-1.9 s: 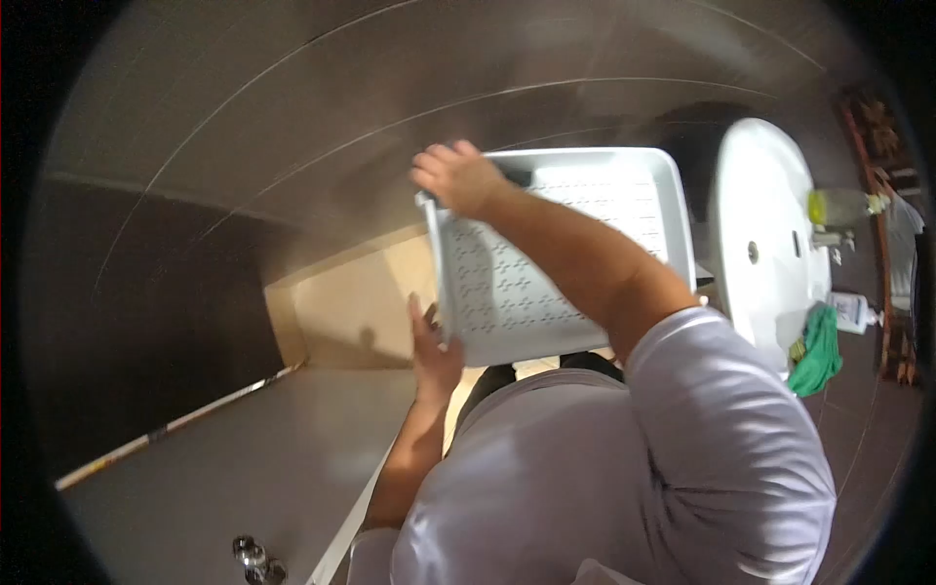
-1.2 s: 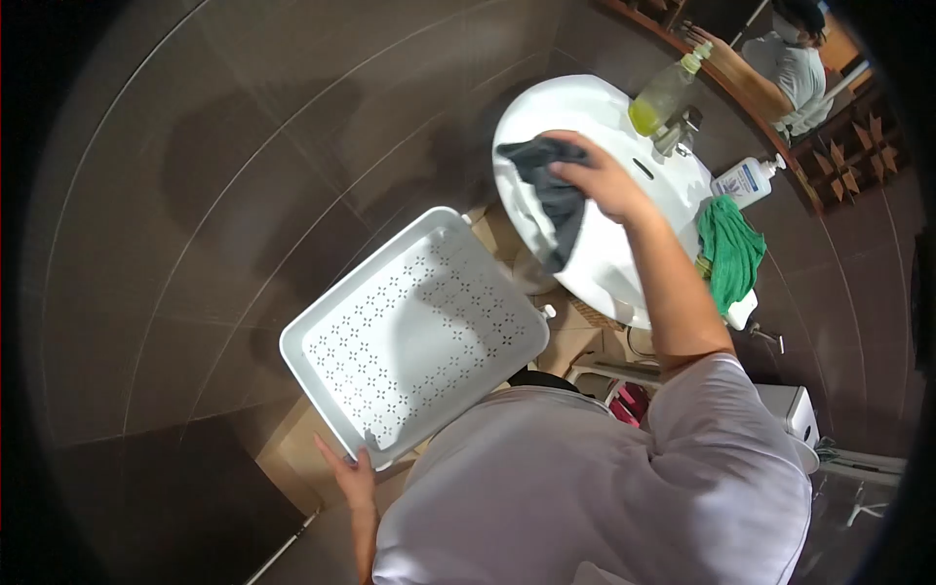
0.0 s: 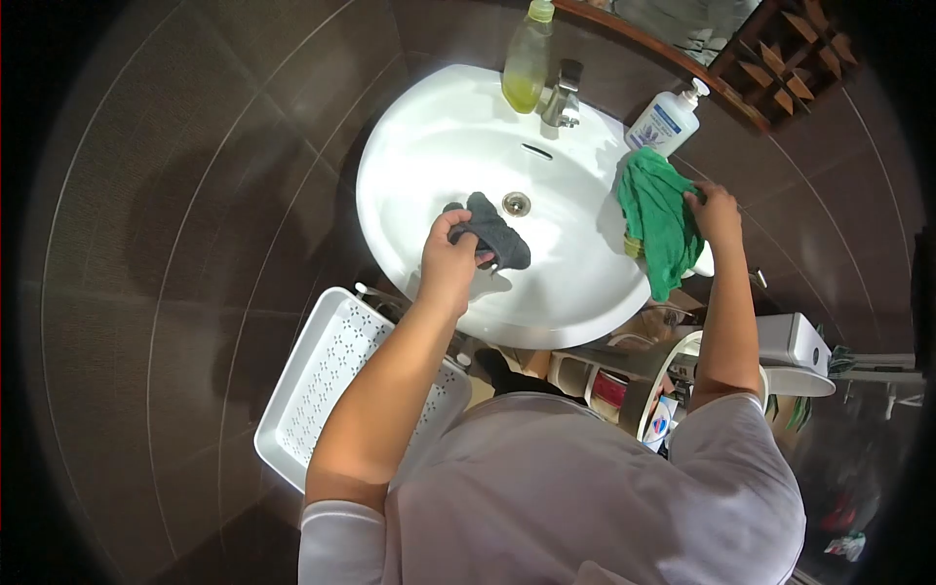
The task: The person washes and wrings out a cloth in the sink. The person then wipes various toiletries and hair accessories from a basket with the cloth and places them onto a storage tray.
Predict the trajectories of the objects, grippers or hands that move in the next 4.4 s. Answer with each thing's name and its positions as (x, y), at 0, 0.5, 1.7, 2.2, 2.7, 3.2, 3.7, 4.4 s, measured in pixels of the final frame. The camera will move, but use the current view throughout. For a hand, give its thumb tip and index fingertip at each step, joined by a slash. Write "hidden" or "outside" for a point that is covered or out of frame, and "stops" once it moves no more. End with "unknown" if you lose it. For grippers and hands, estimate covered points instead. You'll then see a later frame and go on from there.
dark gray cloth: (493, 234) (548, 174) (528, 199) (543, 209) (574, 176) (520, 188) (520, 179) (521, 222)
left hand: (475, 230)/(471, 210) (528, 151)/(522, 130) (520, 149)/(534, 167) (539, 152)/(539, 164) (562, 165)/(572, 140) (516, 170)/(522, 144) (501, 177)/(519, 156) (525, 238)/(528, 200)
right hand: (689, 197)/(700, 180) (562, 94)/(577, 54) (533, 170)/(533, 170) (558, 147)/(552, 164) (575, 72)/(582, 51) (566, 68)/(564, 58) (537, 147)/(536, 143) (511, 172)/(490, 190)

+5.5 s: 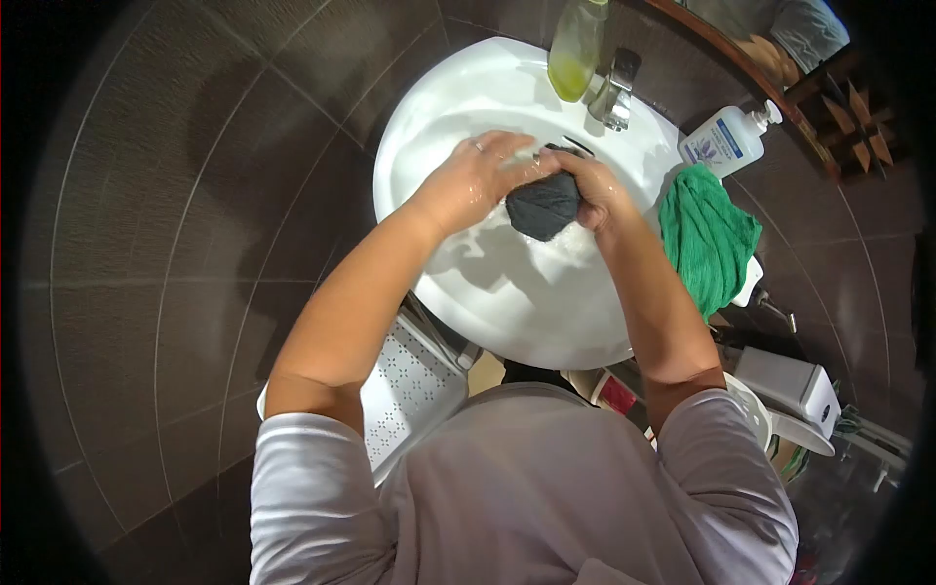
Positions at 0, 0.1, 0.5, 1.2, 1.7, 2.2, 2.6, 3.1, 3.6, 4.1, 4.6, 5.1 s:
dark gray cloth: (544, 203) (550, 207) (573, 175) (554, 183) (538, 191) (584, 166) (552, 160) (524, 202) (526, 233) (530, 212) (535, 193) (625, 172)
left hand: (507, 180)/(545, 149) (520, 199)/(570, 200) (572, 231)/(568, 225) (564, 161)/(576, 139) (542, 140)/(556, 152) (560, 215)/(570, 226) (502, 108)/(492, 95) (568, 160)/(578, 160) (564, 190)/(570, 200) (551, 208)/(563, 213) (558, 154)/(567, 158) (528, 179)/(533, 128)
right hand: (547, 144)/(541, 149) (550, 154)/(536, 156) (591, 136)/(574, 144) (473, 240)/(499, 230) (532, 122)/(538, 151) (600, 114)/(584, 135) (626, 108)/(589, 127) (467, 290)/(506, 266) (467, 288)/(493, 277) (467, 278)/(461, 272) (515, 260)/(498, 245) (607, 167)/(621, 163)

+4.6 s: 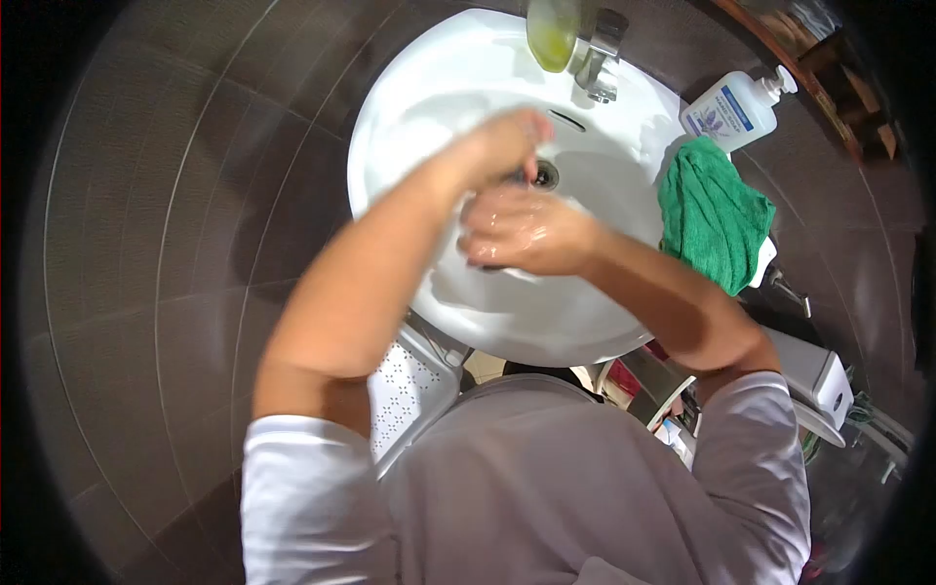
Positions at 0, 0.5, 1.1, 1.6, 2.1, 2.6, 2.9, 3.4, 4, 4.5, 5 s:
dark gray cloth: (513, 180) (611, 154) (277, 423) (271, 491) (335, 412) (331, 401) (389, 354) (342, 356) (393, 432) (430, 395) (428, 396)
white storage tray cart: (398, 388) (398, 388) (398, 388) (398, 388) (344, 414) (365, 379) (364, 383) (368, 387) (370, 383) (362, 381) (358, 380)
left hand: (540, 133)/(551, 137) (495, 172)/(497, 111) (224, 447)/(228, 451) (238, 499)/(236, 492) (282, 457)/(269, 448) (313, 449)/(313, 448) (312, 449)/(311, 448) (312, 449)/(314, 447) (310, 444)/(313, 444) (310, 441)/(308, 438) (306, 436)/(305, 434)
right hand: (493, 258)/(472, 244) (590, 150)/(607, 143) (273, 328)/(294, 317) (286, 486)/(260, 454) (340, 408)/(297, 394) (320, 417)/(304, 396) (380, 370)/(365, 341) (338, 373)/(324, 347) (394, 459)/(415, 441) (467, 402)/(451, 401) (466, 403)/(447, 402)

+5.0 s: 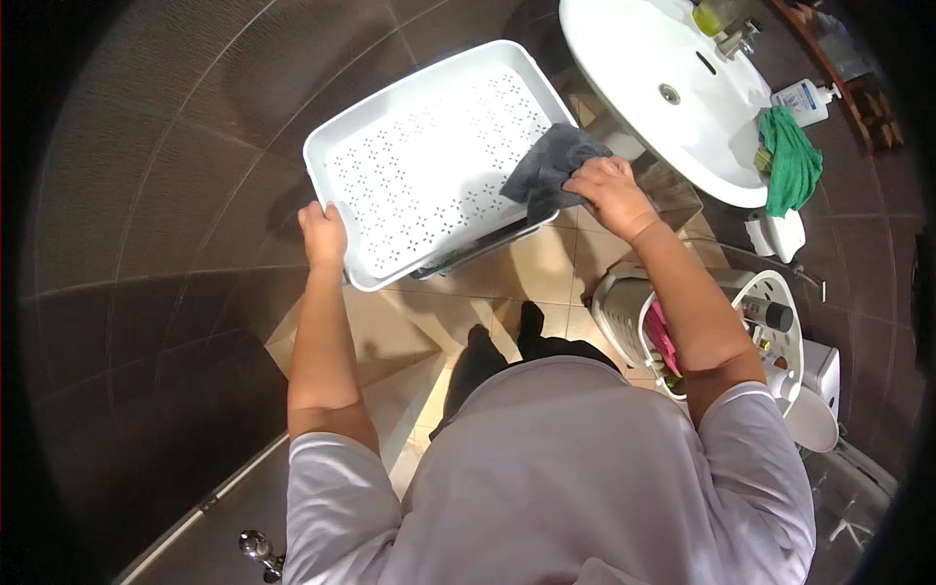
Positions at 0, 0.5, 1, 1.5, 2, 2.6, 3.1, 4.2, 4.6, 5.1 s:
dark gray cloth: (551, 170) (559, 200) (551, 283) (567, 298) (382, 331) (386, 307) (390, 298) (388, 308) (476, 310) (647, 282)
white storage tray cart: (434, 165) (440, 162) (440, 162) (440, 162) (449, 161) (432, 157) (430, 147) (438, 149) (534, 167) (534, 167)
left hand: (330, 200)/(323, 205) (427, 213)/(409, 181) (548, 242)/(564, 233) (566, 282)/(557, 273) (397, 284)/(383, 287) (369, 279)/(362, 268) (369, 273)/(365, 265) (371, 269)/(359, 275) (481, 264)/(476, 271) (648, 269)/(650, 258)
right hand: (589, 191)/(571, 181) (568, 238)/(576, 211) (598, 312)/(597, 282) (622, 316)/(617, 295) (606, 165)/(619, 143) (566, 116)/(577, 111) (541, 102)/(548, 99) (583, 265)/(586, 253) (746, 335)/(759, 328) (718, 351)/(737, 347)

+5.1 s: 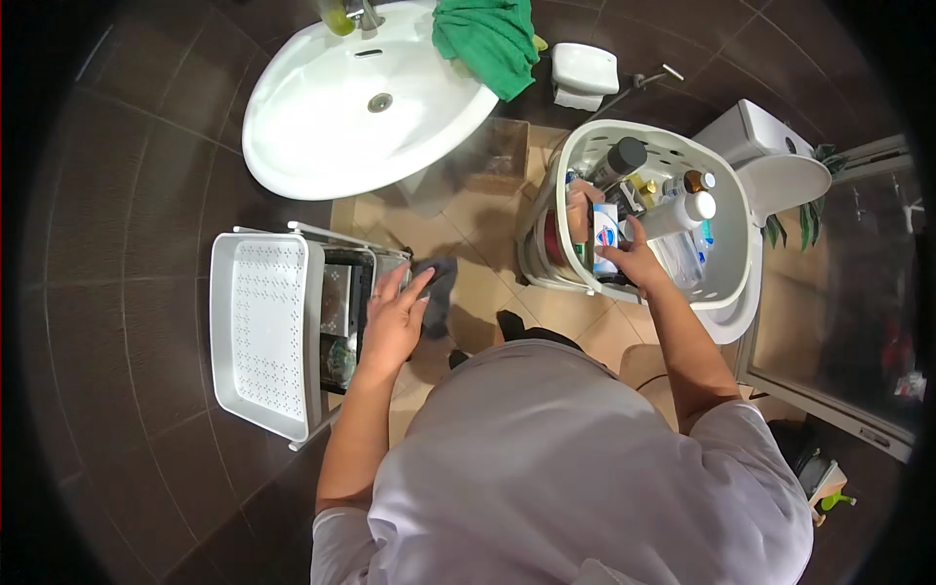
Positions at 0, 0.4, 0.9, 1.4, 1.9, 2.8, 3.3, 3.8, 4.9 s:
dark gray cloth: (434, 292) (423, 270) (327, 233) (371, 252) (363, 261) (346, 243) (377, 195) (398, 166) hidden
silver spray can: (604, 174) (604, 174) (604, 175) (539, 197) (439, 241) (434, 231) (409, 278) (454, 223) (419, 143)
black spray can cap: (626, 155) (626, 155) (625, 154) (530, 164) (420, 212) (367, 163) (324, 181) hidden (309, 50)
left hand: (422, 286)/(422, 273) (388, 229)/(397, 217) (233, 211)/(288, 174) (388, 222)/(388, 202) (411, 236)/(406, 206) (402, 219)/(402, 191) (398, 204)/(402, 187) (433, 133)/(439, 120) unknown
right hand: (597, 247)/(627, 216) (603, 245)/(630, 217) (603, 161)/(628, 149) (524, 189)/(546, 127) (416, 253)/(409, 184) (396, 290)/(421, 167) (404, 321)/(395, 221) (483, 322)/(524, 188) (413, 233)/(460, 121)

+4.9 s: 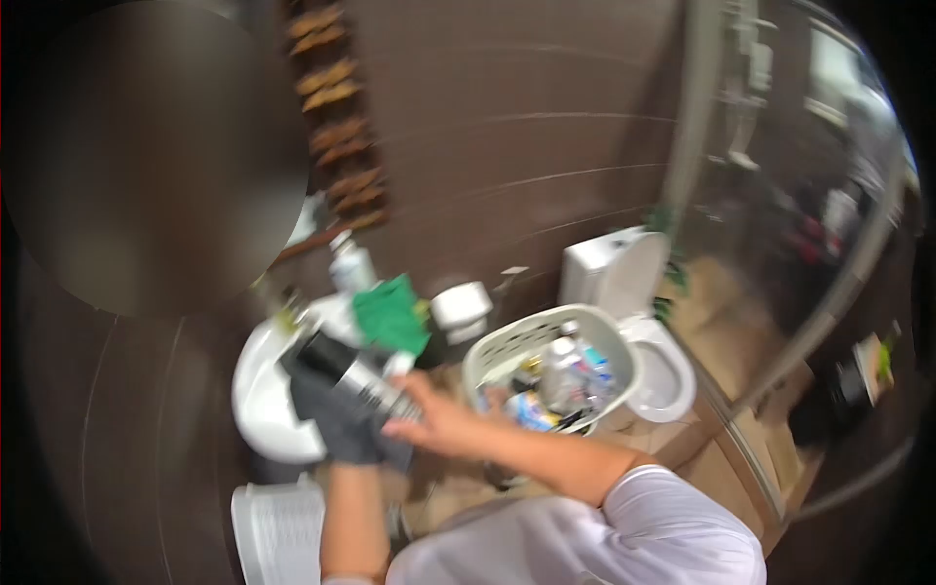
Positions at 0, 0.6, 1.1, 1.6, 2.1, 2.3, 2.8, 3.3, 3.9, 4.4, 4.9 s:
dark gray cloth: hidden (290, 451) (294, 491) (347, 498) (321, 536) (317, 546) (309, 547) outside outside outside (375, 484)
silver spray can: (377, 392) (344, 457) (309, 462) (331, 428) (295, 489) (292, 498) (286, 511) outside outside outside outside
black spray can cap: (323, 355) (262, 421) (246, 425) (229, 377) (238, 476) (238, 483) (227, 511) (202, 582) outside outside outside
right hand: (389, 425)/(391, 375) (356, 423)/(330, 468) (331, 457)/(310, 399) (220, 366)/(235, 327) (249, 448)/(232, 433) (259, 469)/(235, 437) (271, 520)/(221, 453) outside/(192, 559) outside (370, 490)/(348, 473) (549, 381)/(569, 349)

